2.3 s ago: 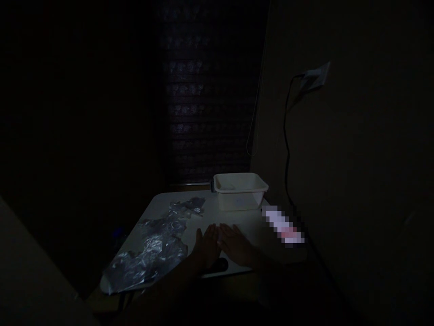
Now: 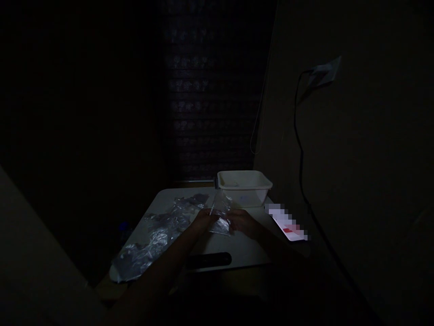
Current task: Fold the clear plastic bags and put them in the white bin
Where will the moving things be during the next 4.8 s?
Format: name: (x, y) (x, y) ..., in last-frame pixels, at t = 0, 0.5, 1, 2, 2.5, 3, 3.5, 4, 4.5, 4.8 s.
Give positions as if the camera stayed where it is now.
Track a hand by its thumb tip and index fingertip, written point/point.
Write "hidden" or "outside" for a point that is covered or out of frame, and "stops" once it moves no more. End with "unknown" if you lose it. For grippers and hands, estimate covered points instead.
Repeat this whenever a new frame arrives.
clear plastic bag: (221, 214) (225, 216) (227, 220) (223, 232) (222, 233) (222, 235) (221, 237) (225, 234) (223, 230) (221, 228)
left hand: (220, 217)/(221, 216) (217, 215)/(215, 218) (216, 217)/(219, 216) (228, 245)/(220, 225) (228, 244)/(224, 221) (228, 243)/(223, 224) (228, 245)/(222, 223) (225, 236)/(222, 227) (219, 222)/(218, 222) (215, 218)/(215, 215)
right hand: (225, 216)/(226, 218) (228, 217)/(230, 216) (231, 220)/(228, 217) (224, 232)/(223, 220) (222, 229)/(219, 219) (221, 229)/(219, 220) (219, 233)/(219, 222) (223, 224)/(221, 221) (223, 219)/(224, 218) (222, 218)/(221, 219)

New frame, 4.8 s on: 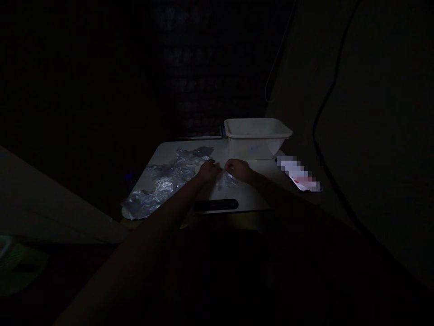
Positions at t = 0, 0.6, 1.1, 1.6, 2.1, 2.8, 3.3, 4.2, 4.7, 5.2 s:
clear plastic bag: (225, 178) (227, 174) (230, 178) (231, 179) (228, 178) (230, 178) (231, 177) (234, 179) (236, 180) (239, 179)
left hand: (219, 169)/(219, 166) (223, 165)/(220, 169) (224, 165)/(222, 170) (224, 167)/(226, 170) (222, 166)/(222, 169) (223, 165)/(222, 168) (224, 166)/(223, 168) (230, 168)/(230, 171) (231, 170)/(230, 175) (232, 171)/(231, 175)
right hand: (227, 169)/(225, 170) (229, 169)/(232, 171) (228, 168)/(227, 170) (228, 168)/(227, 171) (228, 172)/(228, 174) (235, 173)/(237, 178) (237, 173)/(238, 178) (235, 173)/(236, 176) (234, 169)/(234, 172) (237, 166)/(238, 168)

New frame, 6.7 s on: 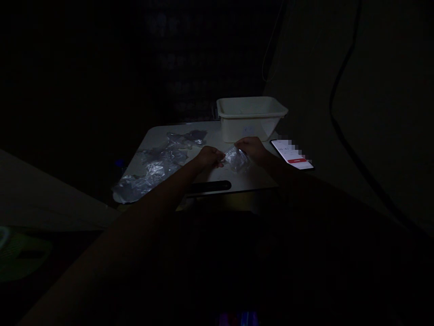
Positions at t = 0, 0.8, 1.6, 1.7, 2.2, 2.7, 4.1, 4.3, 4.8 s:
clear plastic bag: (235, 158) (232, 161) (229, 150) (231, 150) (260, 121) (272, 109) hidden (254, 123) hidden
left hand: (225, 157)/(222, 160) (225, 155)/(224, 159) (220, 146)/(218, 150) (221, 146)/(219, 150) (226, 123)/(228, 111) (228, 140)/(229, 139) (227, 143)/(228, 142) (227, 131)/(228, 132) (194, 131)/(196, 128)
right hand: (235, 145)/(236, 148) (229, 149)/(229, 152) (234, 146)/(237, 148) (235, 144)/(239, 147) (268, 113)/(268, 116) (276, 100)/(277, 102) unknown

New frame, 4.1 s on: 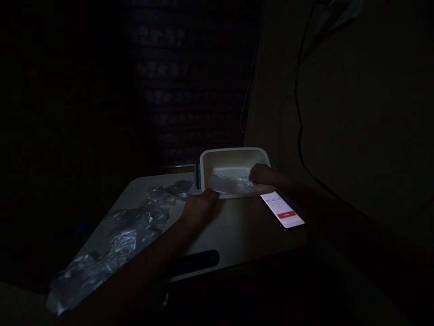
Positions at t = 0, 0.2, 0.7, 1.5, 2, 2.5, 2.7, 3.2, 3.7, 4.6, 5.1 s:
clear plastic bag: hidden hidden (145, 259) (146, 255) (176, 228) (192, 223) (197, 219) (197, 221) (198, 226) (203, 223) (209, 223)
left hand: (214, 201)/(215, 198) (213, 187)/(214, 187) (178, 189)/(181, 184) (147, 207)/(152, 201) (173, 197)/(178, 196) (195, 195)/(197, 198) (193, 195)/(192, 198) (197, 195)/(191, 207) (198, 195)/(189, 212) (201, 198)/(194, 211) (204, 204)/(198, 212)

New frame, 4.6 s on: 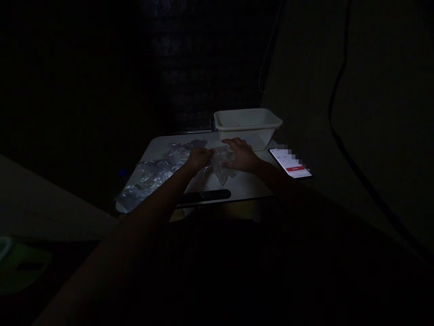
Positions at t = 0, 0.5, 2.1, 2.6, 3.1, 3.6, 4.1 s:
clear plastic bag: (216, 170) (222, 171) (224, 169) (220, 172) (226, 172) stops
left hand: (216, 150)/(210, 160) (218, 154)/(213, 161) (212, 151)/(212, 153) (212, 153)/(211, 155) (218, 159)/(216, 156) (213, 150)/(212, 157) (217, 159)/(215, 161)
right hand: (224, 163)/(222, 142) (236, 146)/(231, 146) (240, 147)/(237, 148) (230, 150)/(228, 151) (237, 141)/(239, 146) (242, 137)/(245, 144) (241, 147)/(242, 141)

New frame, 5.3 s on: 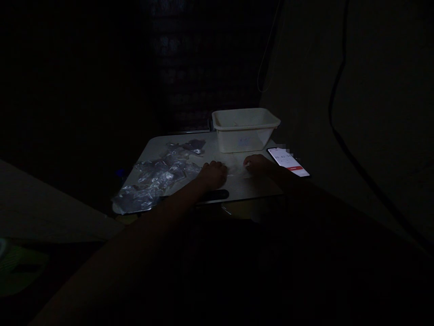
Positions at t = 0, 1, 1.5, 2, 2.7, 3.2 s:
clear plastic bag: (235, 180) (230, 178) (230, 178) (232, 179) (237, 177) (238, 158)
left hand: (226, 177)/(224, 174) (209, 166)/(207, 164) (218, 166)/(222, 168) (211, 190)/(222, 173) (225, 186)/(227, 187) (220, 152)/(218, 153)

